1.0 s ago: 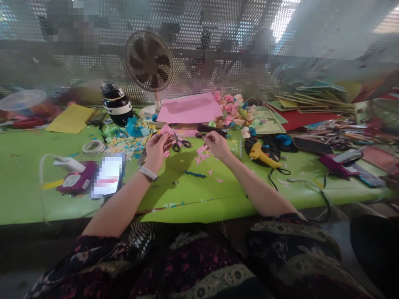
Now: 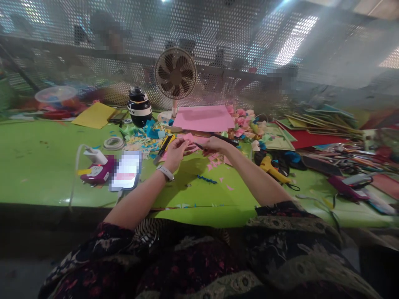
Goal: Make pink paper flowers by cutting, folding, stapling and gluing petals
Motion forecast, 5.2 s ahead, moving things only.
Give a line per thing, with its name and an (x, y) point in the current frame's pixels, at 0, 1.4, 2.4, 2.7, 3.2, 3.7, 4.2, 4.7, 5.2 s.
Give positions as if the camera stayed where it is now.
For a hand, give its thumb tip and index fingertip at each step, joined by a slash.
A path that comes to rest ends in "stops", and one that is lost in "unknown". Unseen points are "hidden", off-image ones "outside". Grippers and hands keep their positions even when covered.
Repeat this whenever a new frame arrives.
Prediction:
black-handled scissors: (198, 145) (218, 157) stops
folded pink paper petal: (188, 139) (197, 145) (196, 145) (196, 145) (198, 145) (200, 147) stops
left hand: (192, 139)/(190, 142) (204, 147)/(199, 150) stops
right hand: (196, 149)/(202, 150) (210, 166)/(212, 165) (209, 165)/(213, 166) (211, 164)/(212, 166) (211, 164)/(214, 166) stops

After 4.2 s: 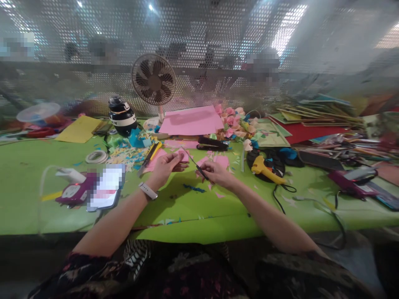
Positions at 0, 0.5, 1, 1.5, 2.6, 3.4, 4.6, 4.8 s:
folded pink paper petal: (183, 155) (182, 156) (181, 157) (182, 158) (183, 160) (187, 160) (192, 170) (191, 170)
left hand: (185, 154)/(183, 158) (185, 155)/(184, 158) (185, 155)/(184, 158) (184, 155)/(184, 158) (185, 162)/(182, 155) (189, 164)/(184, 157) (192, 172)/(188, 167) (191, 171)/(187, 167)
right hand: (193, 173)/(201, 174) (194, 173)/(202, 174) (193, 173)/(201, 174) (193, 172)/(202, 174) (197, 168)/(201, 169) (200, 164)/(195, 166) (223, 163)/(228, 159) (222, 165)/(226, 162)

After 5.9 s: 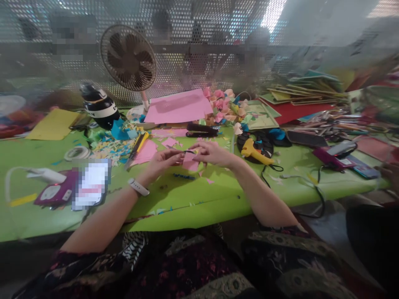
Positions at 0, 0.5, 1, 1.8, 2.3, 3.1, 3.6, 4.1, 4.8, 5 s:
small pink paper square: (190, 161) (183, 157) (180, 151) (181, 154) (181, 155) (181, 156) (183, 155) (184, 157) stops
left hand: (183, 156)/(184, 155) (180, 154)/(175, 156) (177, 151)/(180, 147) (181, 156)/(181, 148) (181, 156)/(181, 149) (183, 161)/(183, 152) (181, 161)/(181, 150) (180, 162)/(181, 151) (177, 164)/(181, 153) (174, 157)/(176, 147)
right hand: (193, 159)/(189, 151) (191, 159)/(183, 154) (185, 151)/(187, 153) (184, 153)/(189, 154) (185, 153)/(190, 154) (180, 157)/(189, 165) (182, 161)/(186, 163) (182, 162)/(184, 163) (185, 159)/(190, 163) (186, 159)/(190, 163)

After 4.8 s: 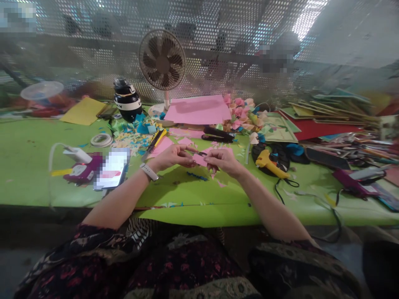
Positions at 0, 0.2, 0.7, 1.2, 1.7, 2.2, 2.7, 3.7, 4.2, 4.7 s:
small pink paper square: (199, 159) (198, 157) (196, 153) (199, 156) (199, 154) (199, 156) (198, 156) (198, 158) (195, 154) (185, 145)
left hand: (194, 162)/(197, 153) (192, 155)/(194, 146) (197, 151)/(194, 155) (197, 156)/(195, 158) (199, 158)/(199, 160) (200, 160)/(201, 160) (200, 159)/(201, 159) (201, 162)/(199, 166) (200, 155)/(198, 156) (190, 147)/(189, 149)
right hand: (202, 159)/(205, 164) (203, 159)/(205, 164) (199, 157)/(200, 163) (199, 160)/(196, 161) (200, 155)/(201, 156) (200, 156)/(201, 157) (199, 156)/(201, 157) (199, 155)/(205, 164) (197, 151)/(201, 161) (202, 161)/(204, 158)

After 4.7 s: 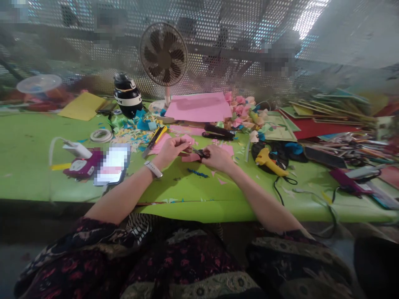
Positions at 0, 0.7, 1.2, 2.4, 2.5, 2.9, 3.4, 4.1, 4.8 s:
right hand: (203, 158)/(205, 155) (207, 163)/(215, 161) (213, 161)/(217, 163) (196, 161)/(205, 160) (196, 161)/(204, 160) (196, 161)/(205, 160) (197, 159)/(207, 159) stops

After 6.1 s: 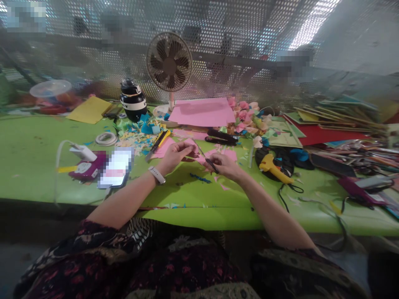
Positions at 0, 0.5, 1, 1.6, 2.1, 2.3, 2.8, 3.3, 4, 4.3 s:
black-handled scissors: (208, 159) (208, 160) (212, 154) (210, 149) (202, 147) (201, 145) stops
small pink paper square: (191, 146) (191, 146) (192, 146) (189, 145) (189, 144) (190, 142) (195, 149) (194, 153) (204, 150) (204, 150)
left hand: (195, 147)/(194, 150) (196, 147)/(194, 151) (191, 141)/(192, 148) (191, 149)/(193, 147) (194, 151)/(194, 145) (195, 147)/(195, 142) (198, 149)/(198, 147) (192, 155)/(191, 151) (201, 152)/(197, 153) (204, 147)/(197, 149)
right hand: (201, 164)/(209, 167) (201, 164)/(209, 167) (205, 156)/(214, 160) (210, 150)/(214, 155) (206, 150)/(209, 151) (203, 146)/(204, 151) (198, 149)/(197, 156) (203, 150)/(205, 156) (209, 147)/(211, 151) (206, 154)/(209, 157)

